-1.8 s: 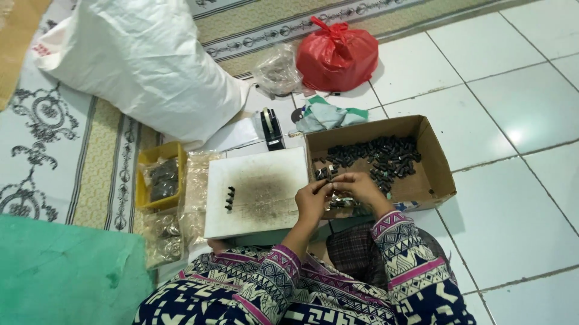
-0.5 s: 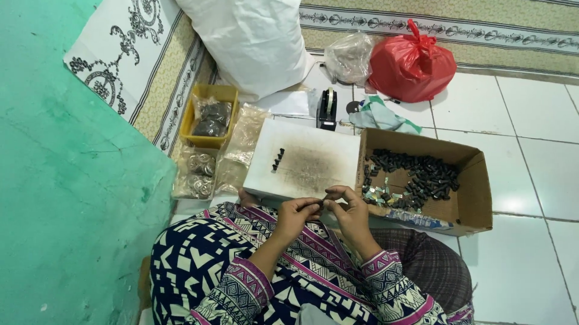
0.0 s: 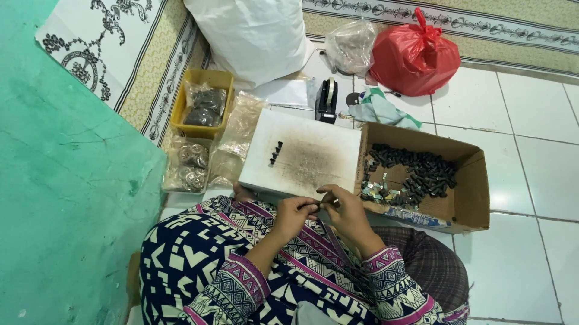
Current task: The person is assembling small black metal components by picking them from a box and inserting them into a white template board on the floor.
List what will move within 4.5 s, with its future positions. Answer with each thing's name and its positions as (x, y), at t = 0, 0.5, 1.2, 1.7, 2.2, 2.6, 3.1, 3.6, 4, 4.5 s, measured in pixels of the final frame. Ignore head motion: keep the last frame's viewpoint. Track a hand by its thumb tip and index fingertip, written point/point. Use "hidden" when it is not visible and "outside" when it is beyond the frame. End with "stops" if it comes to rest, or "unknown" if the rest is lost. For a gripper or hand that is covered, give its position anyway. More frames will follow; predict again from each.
small black component: (320, 204) (317, 178) (297, 135) (288, 132) (286, 139) stops
left hand: (313, 208)/(316, 202) (309, 177)/(310, 167) (274, 125)/(278, 119) (278, 126)/(283, 119) (268, 123)/(271, 117) (327, 159)/(329, 153) (402, 192)/(405, 187) (391, 197)/(391, 190) (403, 197)/(404, 190) (396, 198)/(392, 189)
right hand: (323, 206)/(319, 191) (319, 180)/(324, 165) (296, 134)/(301, 116) (289, 131)/(290, 112) (317, 140)/(315, 117) (423, 180)/(425, 166) (416, 196)/(415, 189) (419, 193)/(415, 196) (413, 195)/(411, 196) (394, 192)/(394, 191)

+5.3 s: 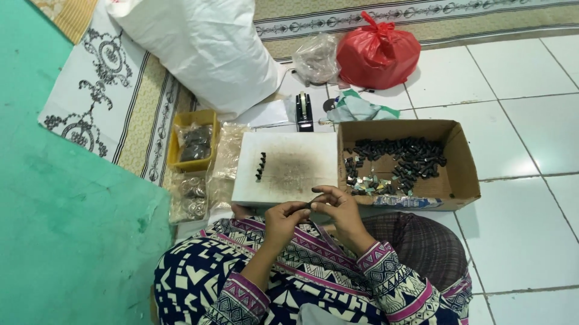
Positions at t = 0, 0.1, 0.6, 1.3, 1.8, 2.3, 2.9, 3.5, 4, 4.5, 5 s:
small black component: (308, 205) (305, 205) (301, 207) (302, 209) (287, 193) (266, 174) stops
left hand: (308, 213)/(305, 205) (304, 215)/(299, 205) (297, 215)/(296, 207) (296, 218)/(296, 211) (279, 198)/(278, 190) (253, 184)/(248, 175) (256, 184)/(252, 172) (309, 191)/(310, 182) (373, 186)/(378, 181) (394, 179)/(390, 174) (384, 177)/(382, 172)
right hand: (311, 208)/(314, 189) (307, 208)/(312, 190) (300, 210)/(301, 195) (301, 216)/(293, 203) (283, 197)/(284, 180) (264, 175)/(260, 160) (263, 177)/(257, 159) (353, 177)/(348, 165) (416, 179)/(416, 171) (404, 171)/(402, 173) (389, 171)/(394, 166)

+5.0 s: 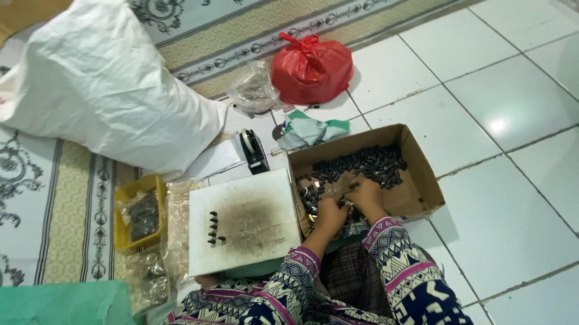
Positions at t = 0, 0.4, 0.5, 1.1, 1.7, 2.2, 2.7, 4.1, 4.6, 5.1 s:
small black component: hidden (320, 202) (315, 206) (268, 259) (259, 273) (264, 270) (250, 261) (223, 232) stops
left hand: (344, 206)/(342, 199) (324, 214)/(319, 206) (319, 222)/(314, 215) (266, 275)/(265, 266) (256, 287)/(251, 276) (258, 287)/(254, 276) (242, 274)/(238, 263) (197, 245)/(197, 227) (249, 267)/(249, 251) (315, 237)/(319, 230)
right hand: (350, 195)/(354, 187) (323, 203)/(330, 194) (317, 211)/(323, 199) (278, 256)/(277, 235) (249, 285)/(241, 267) (252, 285)/(239, 268) (239, 275)/(237, 250) (221, 236)/(205, 219) (307, 227)/(296, 207) (354, 197)/(355, 186)

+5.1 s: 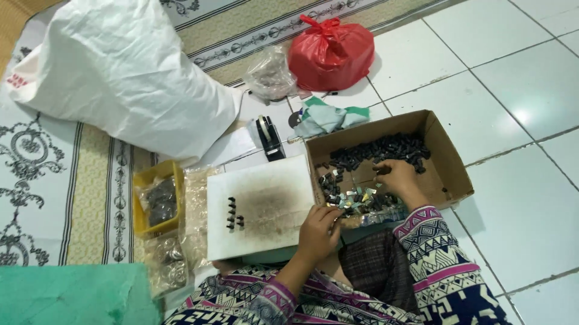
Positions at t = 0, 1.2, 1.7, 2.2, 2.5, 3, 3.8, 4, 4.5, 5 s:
small black component: hidden (336, 181) (294, 225) (275, 251) (276, 251) (288, 255) (264, 222) (253, 212) (247, 207) (245, 206)
left hand: (339, 219)/(343, 212) (344, 189)/(338, 186) (295, 235)/(291, 229) (275, 266)/(270, 256) (275, 266)/(271, 258) (280, 270)/(281, 264) (234, 238)/(232, 224) (224, 231)/(215, 210) (224, 229)/(217, 203) (277, 240)/(278, 225)
right hand: (376, 180)/(376, 169) (339, 180)/(344, 164) (297, 231)/(296, 207) (268, 261)/(265, 238) (269, 260)/(264, 241) (285, 263)/(273, 252) (256, 231)/(254, 209) (245, 220)/(241, 201) (243, 215)/(228, 196) (332, 205)/(323, 186)

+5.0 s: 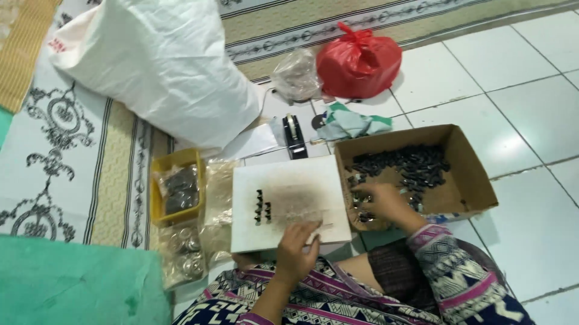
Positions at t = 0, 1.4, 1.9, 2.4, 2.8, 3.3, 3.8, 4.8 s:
small black component: hidden (361, 178) (316, 234) (318, 229) (317, 225) (317, 226) (313, 217) (272, 193)
left hand: (316, 237)/(320, 221) (374, 203)/(363, 193) (322, 245)/(318, 236) (316, 233)/(318, 230) (314, 228)/(315, 225) (314, 229)/(315, 226) (308, 222)/(312, 218) (258, 207)/(258, 187)
right hand: (365, 208)/(355, 189) (369, 184)/(366, 170) (328, 238)/(318, 214) (322, 229)/(317, 207) (317, 221)/(318, 203) (319, 225)/(311, 208) (311, 225)/(311, 199) (272, 197)/(263, 177)

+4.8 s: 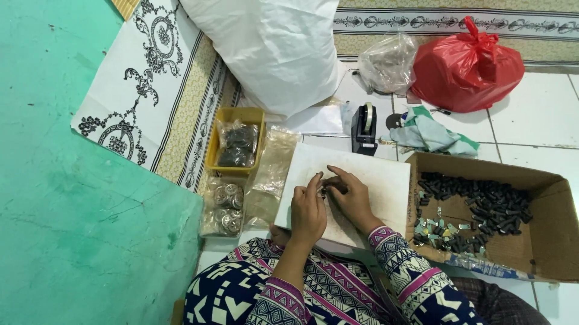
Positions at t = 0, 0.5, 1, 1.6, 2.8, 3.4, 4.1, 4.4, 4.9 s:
small black component: hidden hidden hidden hidden (409, 230) (358, 249) (358, 235) (361, 239) (365, 248)
left hand: (316, 196)/(323, 175) (333, 203)/(341, 188) (430, 241)/(434, 233) (479, 230)/(478, 225) (411, 237)/(414, 232) (351, 257)/(353, 249) (352, 248)/(353, 241) (355, 247)/(355, 241) (358, 251)/(360, 246)
right hand: (328, 189)/(328, 166) (367, 205)/(360, 184) (506, 231)/(507, 223) (484, 226)/(479, 221) (410, 232)/(411, 224) (364, 251)/(360, 237) (364, 244)/(363, 234) (367, 243)/(366, 236) (370, 249)/(371, 241)

